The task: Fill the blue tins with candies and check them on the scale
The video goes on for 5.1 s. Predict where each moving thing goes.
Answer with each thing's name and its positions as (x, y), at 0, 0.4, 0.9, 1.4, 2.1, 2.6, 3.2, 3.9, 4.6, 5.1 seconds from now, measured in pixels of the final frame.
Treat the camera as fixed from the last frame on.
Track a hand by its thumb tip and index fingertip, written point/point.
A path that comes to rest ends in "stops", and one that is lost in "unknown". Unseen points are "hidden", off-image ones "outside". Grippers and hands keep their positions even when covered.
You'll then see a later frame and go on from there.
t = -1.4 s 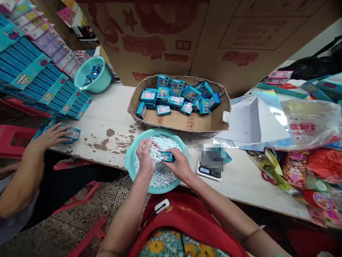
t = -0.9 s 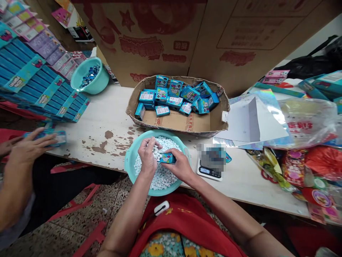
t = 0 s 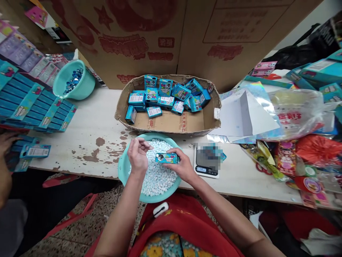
blue candy tin: (166, 158) (174, 156) (163, 162) (164, 161) (167, 159) (167, 160) (172, 162) (254, 186) (250, 183) (250, 181)
left hand: (143, 140)/(148, 141) (166, 153)/(164, 153) (147, 148)/(147, 150) (149, 142)/(150, 147) (146, 139)/(146, 145) (143, 144)/(147, 153) (145, 141)/(147, 149) (226, 128)/(221, 138) (225, 126)/(222, 135) (184, 138)/(180, 143)
right hand: (164, 164)/(168, 155) (173, 162)/(177, 153) (161, 167)/(162, 159) (161, 165)/(162, 157) (165, 164)/(168, 155) (166, 167)/(170, 158) (173, 169)/(176, 159) (258, 187)/(263, 184) (253, 184)/(257, 181) (254, 182)/(258, 179)

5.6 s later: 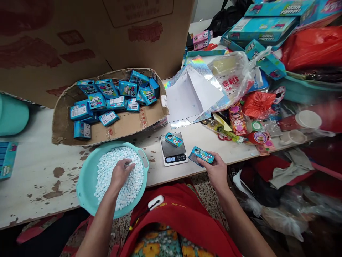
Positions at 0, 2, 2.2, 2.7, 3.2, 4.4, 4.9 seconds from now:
blue candy tin: (202, 156) (173, 144) (172, 145) (172, 145) (172, 145) (125, 170) (108, 178)
blue candy tin: (174, 140) (86, 162) (75, 163) (53, 166) stops
teal basin of white candies: (113, 178) (113, 178) (113, 178) (113, 178) (110, 181) (106, 184) (106, 184)
left hand: (134, 165)/(132, 163) (81, 163)/(66, 157) unknown
right hand: (199, 158)/(205, 152) (170, 148)/(175, 140) (181, 149)/(185, 141) (164, 169)/(166, 166) (139, 177)/(145, 176) (111, 185)/(115, 171) (91, 194)/(97, 180)

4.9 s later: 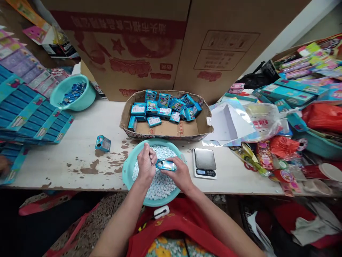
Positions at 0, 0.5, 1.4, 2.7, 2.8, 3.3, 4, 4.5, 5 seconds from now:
blue candy tin: (166, 165) (213, 159) stops
blue candy tin: hidden (157, 119) (180, 150) (167, 170) (168, 169) (168, 168) (172, 167) (181, 171) (184, 168)
left hand: (148, 144)/(151, 154) (157, 119)/(155, 113) (179, 152)/(180, 138) (156, 150)/(155, 153) (155, 150)/(154, 153) (160, 148)/(161, 154) (163, 147)/(165, 151) (154, 144)/(159, 144) (168, 165)/(166, 164)
right hand: (161, 170)/(166, 161) (212, 157)/(218, 157) (180, 161)/(184, 144) (164, 174)/(166, 166) (164, 174)/(166, 165) (165, 174)/(168, 165) (168, 171)/(171, 163) (180, 176)/(184, 166) (182, 173)/(186, 165)

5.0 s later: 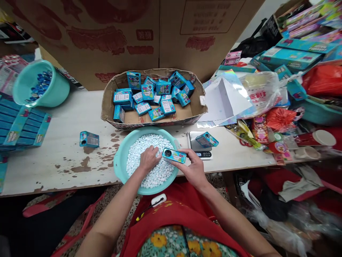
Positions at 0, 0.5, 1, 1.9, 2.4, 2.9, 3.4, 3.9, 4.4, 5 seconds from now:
blue candy tin: (207, 140) (207, 140) (207, 140) (207, 140) (207, 140) (207, 140) (210, 139) (198, 148) (167, 150) (169, 150)
blue candy tin: (174, 156) (159, 157) (160, 155) (159, 154) (163, 151) (192, 153) (193, 159) (189, 160) stops
left hand: (160, 153)/(159, 152) (142, 139)/(143, 142) (141, 134)/(146, 144) (146, 134)/(151, 144) (155, 132)/(156, 142) (157, 150)/(157, 151) (210, 139)/(213, 132) (182, 128)/(192, 131) (152, 137)/(159, 138) (152, 143)/(152, 137)
right hand: (173, 161)/(177, 152) (157, 161)/(159, 153) (155, 160)/(157, 152) (157, 158)/(158, 150) (159, 156)/(162, 148) (190, 161)/(193, 151) (190, 163)/(194, 158) (197, 151)/(201, 142) (167, 155)/(170, 147) (167, 156)/(170, 149)

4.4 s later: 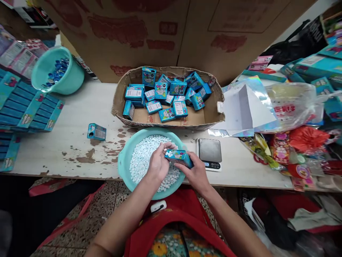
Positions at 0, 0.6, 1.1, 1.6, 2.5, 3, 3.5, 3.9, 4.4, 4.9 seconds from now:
blue candy tin: (177, 156) (178, 157) (169, 153) (105, 129) (110, 131) (110, 131) (110, 131) (110, 131) hidden hidden
blue candy tin: (198, 169) (198, 169) (198, 169) (196, 170) (218, 148) (218, 148) (220, 148) (180, 154) (180, 154) (207, 154)
left hand: (163, 141)/(171, 144) (161, 146)/(162, 140) (164, 162)/(168, 141) (107, 131)/(97, 124) (173, 155)/(169, 158) (155, 137)/(156, 142) (159, 138)/(160, 144) (171, 128)/(171, 141) (170, 129)/(172, 140) (177, 139)/(173, 141)
right hand: (177, 163)/(181, 154) (176, 163)/(180, 156) (164, 162)/(169, 150) (192, 177)/(200, 161) (237, 158)/(244, 155) (243, 159)/(237, 156) (217, 148)/(225, 147) (177, 159)/(181, 149) (178, 158)/(182, 149) (204, 158)/(210, 151)

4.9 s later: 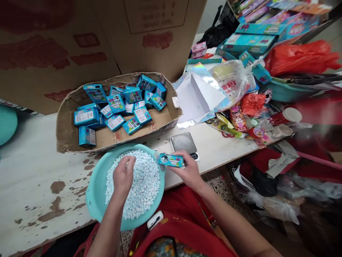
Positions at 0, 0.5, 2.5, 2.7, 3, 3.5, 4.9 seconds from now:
blue candy tin: (171, 160) (190, 142) hidden hidden (50, 189) stops
blue candy tin: (142, 116) (144, 114) (182, 182) (179, 183) (178, 188) (162, 178) (138, 180)
left hand: (136, 158)/(133, 162) (148, 123)/(146, 107) unknown
right hand: (169, 166)/(173, 156) (198, 147)/(206, 138) (182, 178)/(182, 173) (178, 179)/(179, 174) (176, 182)/(177, 178) (157, 185)/(160, 173) (127, 193)/(127, 181)

